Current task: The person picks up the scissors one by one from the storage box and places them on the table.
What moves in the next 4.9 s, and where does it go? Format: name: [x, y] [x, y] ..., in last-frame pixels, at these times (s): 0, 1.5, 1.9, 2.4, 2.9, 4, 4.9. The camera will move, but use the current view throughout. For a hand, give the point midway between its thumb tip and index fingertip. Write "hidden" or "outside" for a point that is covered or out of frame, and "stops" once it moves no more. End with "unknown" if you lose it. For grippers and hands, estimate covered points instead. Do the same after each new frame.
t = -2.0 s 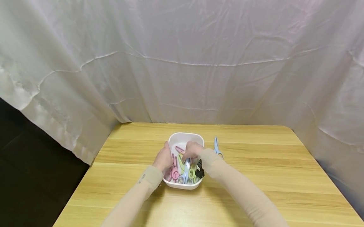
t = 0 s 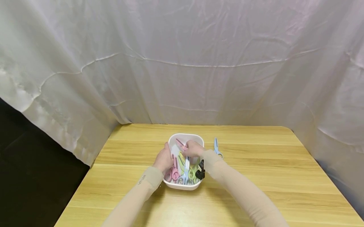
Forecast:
pink scissors: [184, 148] [184, 145] [184, 144] [184, 147] [185, 147] [189, 140] [204, 134]
right hand: [185, 153] [185, 151] [184, 149] [186, 149] [188, 149] [192, 145] [203, 140]

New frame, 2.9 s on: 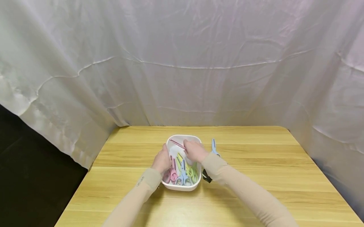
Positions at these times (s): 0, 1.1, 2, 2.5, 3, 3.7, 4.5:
pink scissors: [183, 148] [187, 141] [201, 134] [212, 136] [222, 138] [231, 142] [233, 145]
right hand: [186, 150] [190, 145] [201, 141] [211, 141] [221, 142] [230, 145] [232, 148]

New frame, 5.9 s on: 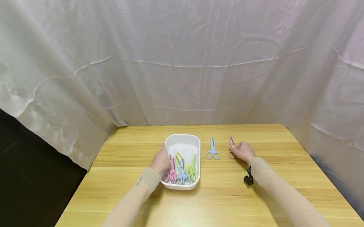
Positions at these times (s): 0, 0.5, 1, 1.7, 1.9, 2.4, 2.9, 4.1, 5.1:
right hand: [234, 151] [235, 151] [235, 152] [235, 152] [235, 153] [235, 152] [237, 147] [216, 137] [194, 143]

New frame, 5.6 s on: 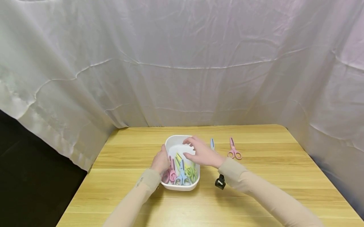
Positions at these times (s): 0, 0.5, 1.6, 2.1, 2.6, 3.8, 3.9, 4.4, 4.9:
right hand: [185, 149] [178, 150] [179, 149] [180, 151] [181, 155] [182, 162] [183, 163] stops

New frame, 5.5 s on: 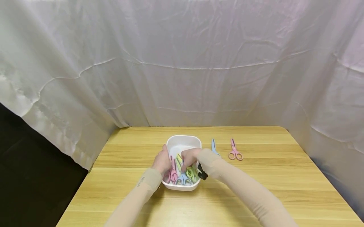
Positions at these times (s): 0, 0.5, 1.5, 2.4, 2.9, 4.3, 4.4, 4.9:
green scissors: [193, 171] [193, 171] [193, 171] hidden hidden [186, 157] [186, 156] [189, 153]
right hand: [184, 168] [184, 171] [184, 171] [181, 167] [183, 165] [191, 152] [193, 151] [195, 148]

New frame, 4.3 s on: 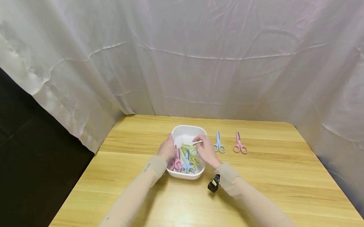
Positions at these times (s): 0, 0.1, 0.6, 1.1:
green scissors: [192, 148] [192, 147] [195, 144] [197, 141]

